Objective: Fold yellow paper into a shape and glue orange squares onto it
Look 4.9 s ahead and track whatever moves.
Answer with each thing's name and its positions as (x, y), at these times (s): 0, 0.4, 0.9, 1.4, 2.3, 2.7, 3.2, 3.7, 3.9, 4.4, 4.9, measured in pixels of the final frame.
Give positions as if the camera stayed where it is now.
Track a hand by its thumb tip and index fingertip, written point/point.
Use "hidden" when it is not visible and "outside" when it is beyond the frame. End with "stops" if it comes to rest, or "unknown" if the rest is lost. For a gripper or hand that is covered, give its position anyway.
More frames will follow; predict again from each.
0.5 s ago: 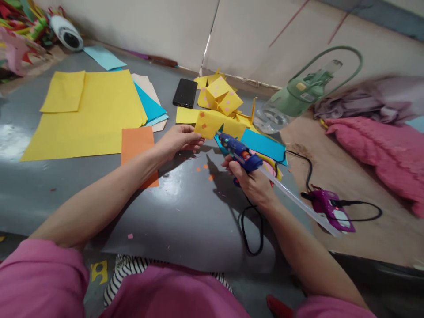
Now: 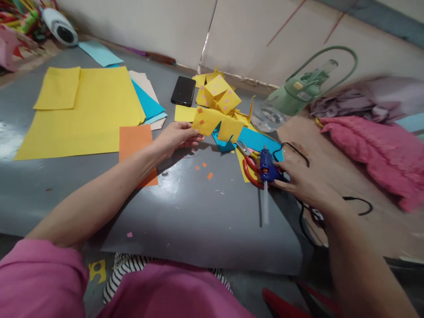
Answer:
folded yellow paper with orange squares: (217, 123) (217, 123) (214, 120) (214, 120) (210, 118) (209, 118) (211, 118) (213, 117) stops
small orange paper square: (197, 167) (197, 167) (197, 167) (198, 168) (206, 131) stops
right hand: (265, 175)/(269, 173) (253, 175)/(250, 168) (206, 163)/(207, 166) (197, 167)/(199, 168) (206, 131)/(215, 127) (206, 128)/(215, 127) (206, 129)/(215, 129) (220, 135)/(207, 130) (220, 137)/(206, 132) (221, 138)/(207, 133) (216, 141)/(204, 132)

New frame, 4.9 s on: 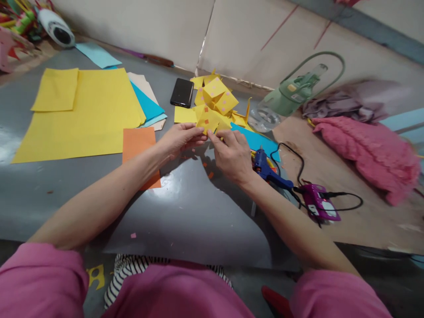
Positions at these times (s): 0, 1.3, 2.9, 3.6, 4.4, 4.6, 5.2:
blue hot glue gun: (264, 165) (264, 165) (273, 142) (229, 153) stops
folded yellow paper with orange squares: (213, 121) (198, 135) (193, 138) (197, 143) stops
left hand: (203, 129)/(204, 131) (173, 114)/(170, 111) (192, 127)/(191, 131) (198, 132)/(198, 135) (197, 132)/(198, 136) (197, 127)/(201, 137) (195, 137)/(202, 137)
right hand: (216, 142)/(204, 133) (232, 143)/(228, 140) (266, 156)/(260, 152) (221, 160)/(223, 161) (218, 160)/(228, 164) stops

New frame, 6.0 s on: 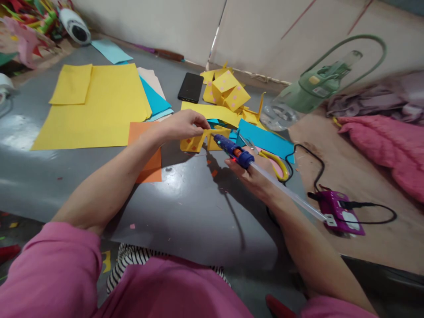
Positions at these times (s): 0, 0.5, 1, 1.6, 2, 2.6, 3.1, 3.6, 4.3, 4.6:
blue hot glue gun: (235, 151) (235, 151) (234, 152) (232, 152) (259, 150) (276, 171) (277, 168) stops
small orange paper square: (209, 162) (209, 162) (209, 162) (209, 162) (209, 162) (209, 162) (209, 162) (210, 160) (212, 131) (211, 130)
right hand: (222, 158)/(235, 162) (224, 157)/(235, 162) (225, 157)/(234, 160) (223, 158)/(230, 158) (249, 162)/(256, 153) (268, 167)/(267, 166) (210, 161)/(209, 160) (212, 158)/(213, 162) (216, 132)/(216, 134) (216, 128)/(215, 128)

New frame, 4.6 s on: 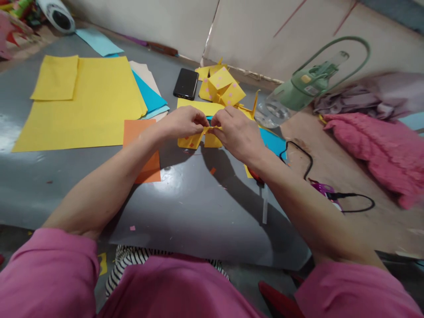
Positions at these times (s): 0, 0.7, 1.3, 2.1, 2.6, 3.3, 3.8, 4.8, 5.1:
blue hot glue gun: (272, 164) (272, 164) (272, 164) (272, 164) (272, 164) (272, 170) (259, 169) (232, 165) (231, 164)
left hand: (199, 128)/(207, 130) (208, 132)/(206, 133) (211, 131)/(207, 134) (202, 133)/(205, 134) (201, 134)/(206, 135) (208, 121)/(200, 129) (207, 137)/(202, 137) (200, 138)/(198, 140) (201, 138)/(198, 140)
right hand: (214, 125)/(212, 126) (222, 143)/(225, 133) (224, 142)/(225, 133) (213, 135)/(215, 131) (209, 135)/(212, 131) (271, 185)/(267, 168) unknown

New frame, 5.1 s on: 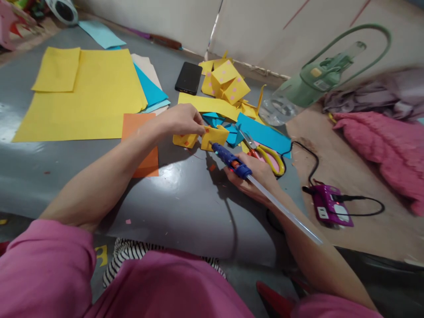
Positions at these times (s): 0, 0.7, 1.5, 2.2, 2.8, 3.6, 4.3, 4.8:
blue hot glue gun: (231, 161) (231, 160) (231, 160) (231, 159) (239, 159) (270, 159) stops
right hand: (225, 166)/(229, 166) (225, 165)/(231, 167) (225, 165)/(231, 166) (225, 165)/(231, 166) (231, 164)/(236, 162) (226, 164)/(222, 165) (216, 165)/(217, 169) (214, 165)/(218, 171)

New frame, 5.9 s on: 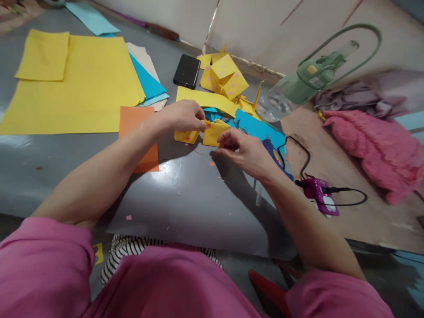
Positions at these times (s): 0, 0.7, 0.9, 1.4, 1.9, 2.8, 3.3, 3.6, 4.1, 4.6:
folded yellow paper with orange squares: (202, 133) (202, 133) (202, 132) (202, 133) (202, 133) (202, 133) (206, 118) (214, 122) (246, 93) (224, 103)
small orange paper square: (209, 125) (209, 125) (209, 124) (209, 125) (208, 125) (209, 125) (211, 112) (216, 113) (258, 88) (232, 96)
small orange paper square: (218, 148) (216, 137) (218, 139) (220, 155) (220, 155) (214, 127) (215, 121) (223, 123) (254, 104) (231, 111)
left hand: (204, 128)/(199, 130) (202, 127)/(200, 129) (202, 126)/(200, 129) (202, 126)/(199, 129) (203, 127)/(199, 130) (202, 126)/(200, 130) (204, 116)/(200, 122) (217, 112)/(210, 118) (255, 133)/(241, 129) (243, 119)/(236, 118)
right hand: (216, 151)/(219, 146) (219, 138)/(213, 137) (217, 137)/(216, 136) (222, 153)/(221, 154) (223, 155)/(222, 158) (215, 130)/(215, 133) (228, 127)/(231, 133) (236, 124)/(232, 136) (255, 121)/(250, 123) (253, 120)/(254, 121)

